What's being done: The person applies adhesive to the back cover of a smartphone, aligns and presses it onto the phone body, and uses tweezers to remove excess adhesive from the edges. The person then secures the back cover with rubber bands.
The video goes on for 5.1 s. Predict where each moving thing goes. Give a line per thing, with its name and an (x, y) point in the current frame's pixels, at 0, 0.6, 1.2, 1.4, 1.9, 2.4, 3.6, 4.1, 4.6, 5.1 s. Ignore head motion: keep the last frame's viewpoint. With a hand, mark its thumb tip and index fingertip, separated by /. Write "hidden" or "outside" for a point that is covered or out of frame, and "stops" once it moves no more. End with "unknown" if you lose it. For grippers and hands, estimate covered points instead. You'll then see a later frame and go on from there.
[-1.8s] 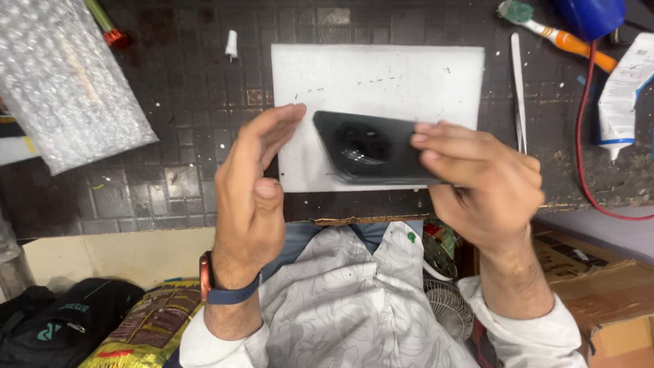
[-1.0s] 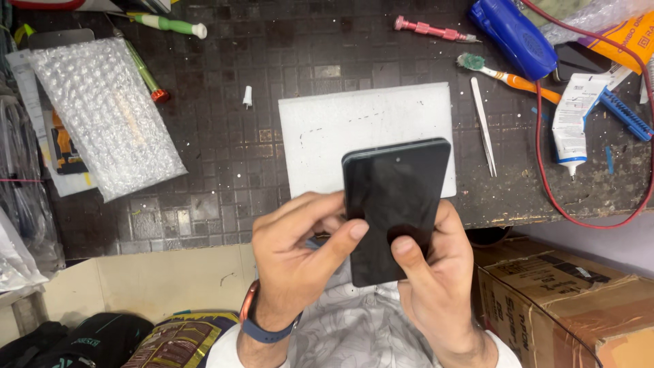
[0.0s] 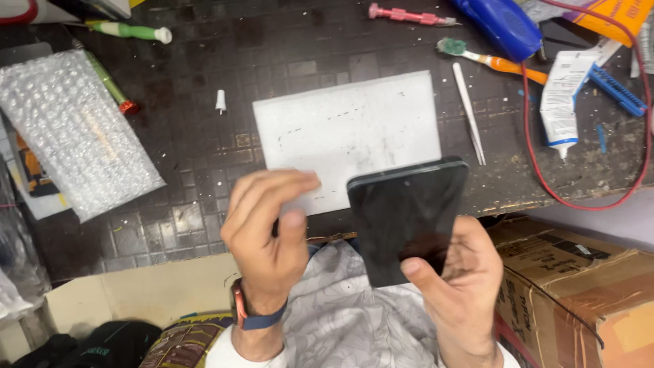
black smartphone: (406, 220) (431, 232) (347, 296) (354, 308) (333, 294) (344, 222) (343, 217) (342, 222) (339, 228) (375, 259)
yellow rubber band: hidden hidden hidden hidden hidden hidden (537, 50) (406, 133) (417, 141) (359, 228)
left hand: (318, 195)/(312, 183) (303, 193)/(310, 175) (366, 283)/(399, 263) (374, 279)/(401, 277) (333, 240)/(380, 243) (337, 162)/(373, 169) (342, 161)/(378, 172) (338, 183)/(375, 148) (336, 191)/(359, 185) (398, 228)/(401, 233)
right hand: (407, 258)/(435, 225) (476, 244)/(495, 206) (363, 252)/(341, 233) (355, 252)/(330, 238) (408, 188)/(393, 162) (416, 202)/(423, 182) (542, 56)/(551, 56) (408, 136)/(408, 138) (490, 114)/(475, 116) (430, 260)/(384, 232)

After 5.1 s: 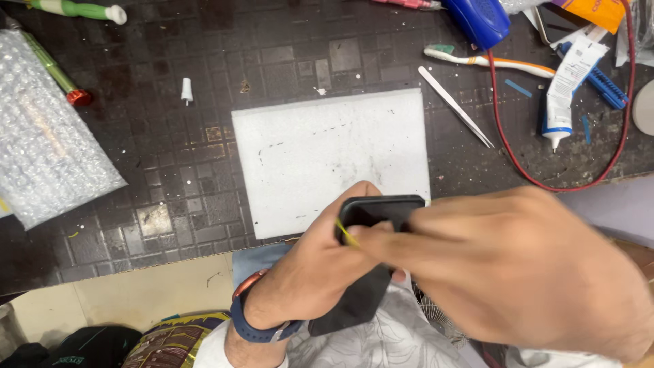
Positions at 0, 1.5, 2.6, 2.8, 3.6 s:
black smartphone: (366, 268) (385, 351) (366, 290) (355, 280) (388, 191)
yellow rubber band: (347, 235) (477, 262) (373, 250) (357, 232) (366, 254)
left hand: (391, 234)/(394, 238) outside/(438, 310) (322, 238)/(397, 208) (306, 231)/(377, 192) (310, 267)/(306, 245)
right hand: (426, 271)/(375, 242) (567, 220)/(525, 225) (425, 248)/(419, 209) (407, 274)/(403, 210) (437, 121)/(424, 124)

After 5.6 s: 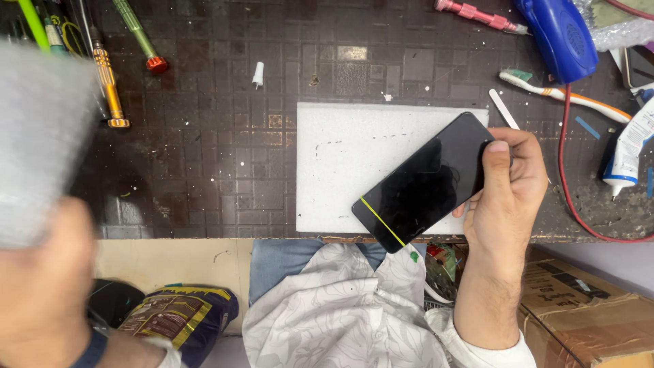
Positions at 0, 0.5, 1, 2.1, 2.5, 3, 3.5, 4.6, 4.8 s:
bubble wrap bundle with screen and paper: hidden (159, 194) (125, 192) (126, 159) stops
right hand: (499, 140)/(489, 138) (499, 141)/(487, 140) (497, 140)/(486, 139) (507, 145)/(500, 142) (505, 150)/(499, 146) (508, 149)/(500, 143) (513, 145)/(503, 144) stops

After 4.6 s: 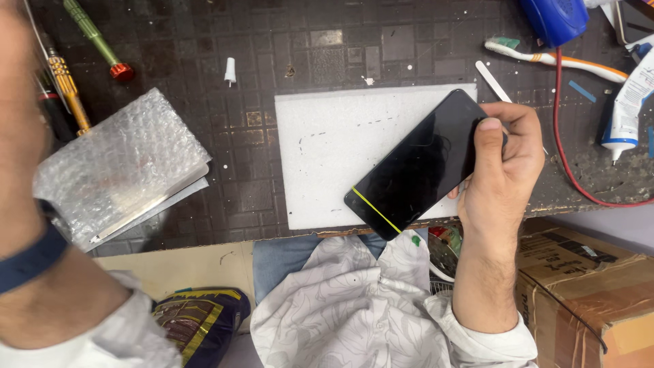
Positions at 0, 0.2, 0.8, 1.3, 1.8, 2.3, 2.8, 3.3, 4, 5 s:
black smartphone: (419, 165) (421, 163) (419, 164) (443, 188) (381, 220) (374, 271) (366, 259) (384, 273) (375, 272) (407, 317)
yellow rubber band: (376, 210) (377, 210) (375, 210) (401, 252) (382, 299) (364, 337) (357, 325) (367, 345) (375, 346) outside
yellow rubber band: hidden hidden (420, 72) (420, 72) (420, 72) (420, 72) (411, 78) (430, 160) (423, 172) (454, 202)
yellow rubber band: hidden hidden (420, 72) (420, 72) (420, 72) (420, 72) (413, 79) (436, 165) (437, 170) (393, 25)
right hand: (491, 117)/(483, 116) (493, 116)/(487, 115) (499, 117)/(489, 114) (555, 122)/(506, 121) (528, 128)/(511, 125) (481, 165)/(472, 149) (405, 90)/(412, 81) (440, 157)/(431, 160) (449, 148)/(426, 150) (473, 202)/(436, 208)

